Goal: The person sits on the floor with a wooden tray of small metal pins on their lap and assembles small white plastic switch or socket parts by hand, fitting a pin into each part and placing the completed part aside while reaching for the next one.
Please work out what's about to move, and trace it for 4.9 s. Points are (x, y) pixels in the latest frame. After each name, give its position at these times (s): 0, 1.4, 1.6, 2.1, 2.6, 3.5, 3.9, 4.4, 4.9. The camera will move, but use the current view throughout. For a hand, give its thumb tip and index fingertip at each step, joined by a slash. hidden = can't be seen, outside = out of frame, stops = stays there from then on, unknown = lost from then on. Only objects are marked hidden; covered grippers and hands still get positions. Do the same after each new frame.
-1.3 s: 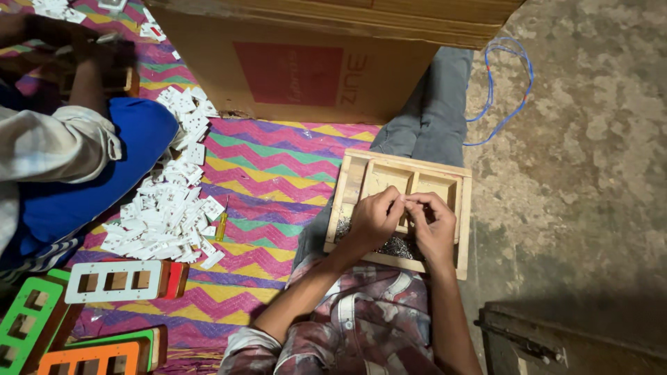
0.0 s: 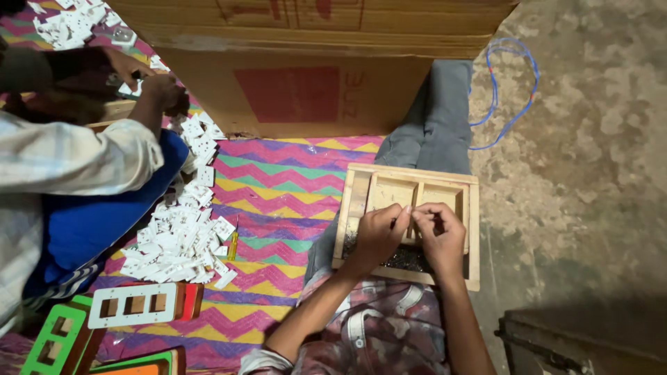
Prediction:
bunch of small metal pins: (410, 209) (390, 229) hidden hidden hidden (419, 213) (419, 214) (415, 211) (412, 207)
left hand: (408, 210)/(398, 222) (406, 215)/(393, 233) (387, 205)/(386, 228) (368, 197)/(374, 223) (385, 203)/(384, 223) (413, 218)/(412, 207) (410, 219)/(409, 211) (405, 215)/(407, 210) (403, 210)/(403, 208)
right hand: (417, 214)/(418, 213) (464, 216)/(469, 214) (433, 228)/(435, 224) (397, 287)/(412, 275) (425, 261)/(423, 260) (427, 210)/(433, 215) (426, 209)/(432, 212) (421, 211)/(422, 202) (421, 207)/(419, 202)

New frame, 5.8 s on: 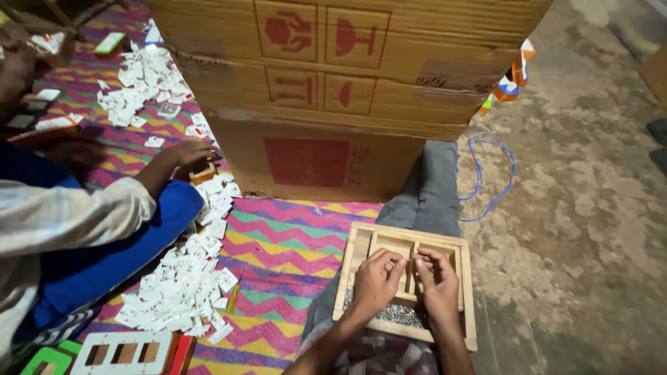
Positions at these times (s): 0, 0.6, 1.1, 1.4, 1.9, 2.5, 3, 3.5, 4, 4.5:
bunch of small metal pins: (394, 264) (403, 258) (406, 261) (407, 259) (403, 264) (401, 262) (402, 263) (384, 270) stops
left hand: (403, 261)/(401, 260) (403, 260)/(402, 260) (404, 262)/(402, 262) (405, 262)/(402, 262) (399, 260)/(397, 269) (401, 261)/(399, 274) (401, 262)/(399, 271) (396, 257)/(389, 271) (400, 260)/(391, 274) (400, 261)/(389, 277)
right hand: (419, 262)/(419, 254) (411, 264)/(410, 257) (411, 266)/(410, 261) (411, 266)/(410, 261) (409, 269)/(408, 264) (408, 268)/(408, 264) (408, 269)/(407, 264) (424, 262)/(427, 259) (436, 262)/(440, 262) (441, 262)/(445, 260)

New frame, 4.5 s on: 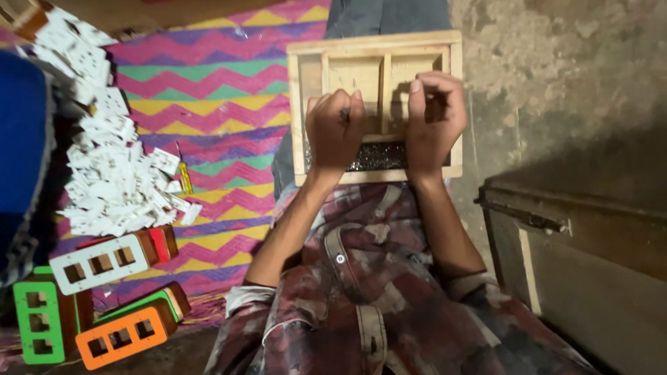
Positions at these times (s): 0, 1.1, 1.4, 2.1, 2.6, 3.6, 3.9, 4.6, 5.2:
bunch of small metal pins: (345, 116) hidden hidden hidden (392, 85) (396, 79) (391, 79) stops
left hand: (360, 96)/(348, 120) (352, 95)/(347, 111) (349, 87)/(345, 104) (368, 66)/(364, 79) (391, 88)/(395, 67) (399, 86)/(389, 75) (397, 82)/(386, 75) (389, 82)/(383, 79) (385, 82)/(378, 75)
right hand: (416, 84)/(422, 80) (367, 194)/(377, 172) (371, 168)/(373, 162) (381, 126)/(382, 114) (400, 82)/(404, 80) (398, 85)/(403, 72) (392, 83)/(393, 78) (384, 90)/(386, 80) (383, 85)/(385, 80)

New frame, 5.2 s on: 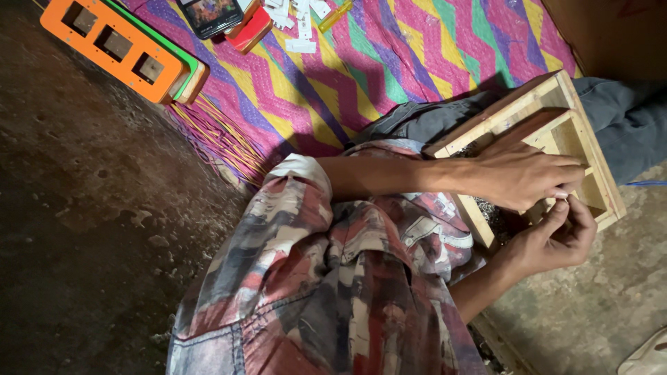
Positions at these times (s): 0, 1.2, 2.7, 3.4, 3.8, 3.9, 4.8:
left hand: (554, 193)/(559, 185) (563, 203)/(557, 186) (562, 195)/(559, 188) (560, 196)/(549, 182) (562, 190)/(556, 177) (550, 184)/(554, 172) (552, 177)/(566, 163)
right hand: (566, 200)/(569, 198) (564, 200)/(564, 199) (562, 197)/(559, 196) (561, 193)/(562, 199) (569, 200)/(570, 206) (567, 203)/(571, 208) (509, 206)/(512, 207)

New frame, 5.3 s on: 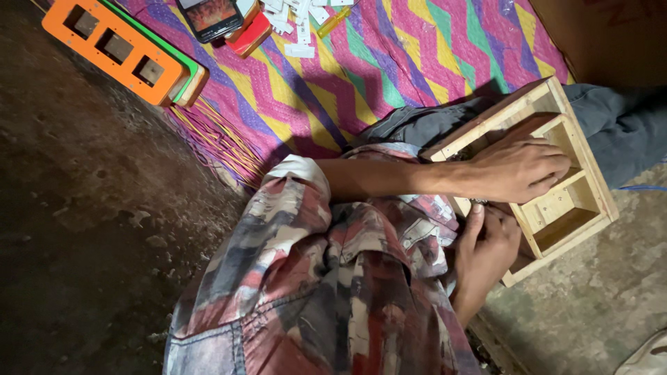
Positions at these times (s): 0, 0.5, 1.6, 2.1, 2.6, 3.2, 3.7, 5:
left hand: (556, 179)/(561, 169) (555, 183)/(557, 174) (554, 183)/(558, 174) (551, 183)/(554, 176) (552, 183)/(558, 175) (549, 184)/(556, 176) (552, 191)/(551, 189) (560, 200)/(563, 191)
right hand: (476, 205)/(481, 208) (481, 215)/(481, 215) (473, 209)/(477, 204) (478, 213)/(482, 208) (473, 216)/(480, 206) (491, 224)/(495, 214) (487, 228)/(497, 225) (559, 200)/(571, 201)

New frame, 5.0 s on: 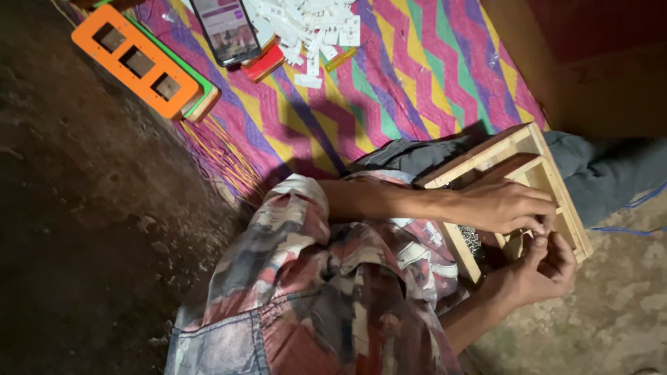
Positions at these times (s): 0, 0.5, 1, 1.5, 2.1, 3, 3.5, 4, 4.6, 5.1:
bunch of small metal pins: (542, 231) (543, 230) (541, 231) (541, 229) (529, 238) (524, 234) (526, 232) (528, 236) (525, 233) (521, 234)
left hand: (543, 236)/(546, 227) (542, 234)/(542, 226) (538, 236)/(542, 229) (535, 230)/(537, 223) (529, 238)/(526, 235) (518, 232)/(522, 231) (521, 230)/(522, 228) stops
right hand: (542, 236)/(553, 237) (544, 234)/(556, 238) (551, 235)/(550, 235) (539, 232)/(553, 230) (524, 242)/(544, 239) (522, 241)/(536, 237) (532, 245)/(533, 241) (537, 252)/(545, 248) (527, 246)/(531, 242) (534, 247)/(546, 245)

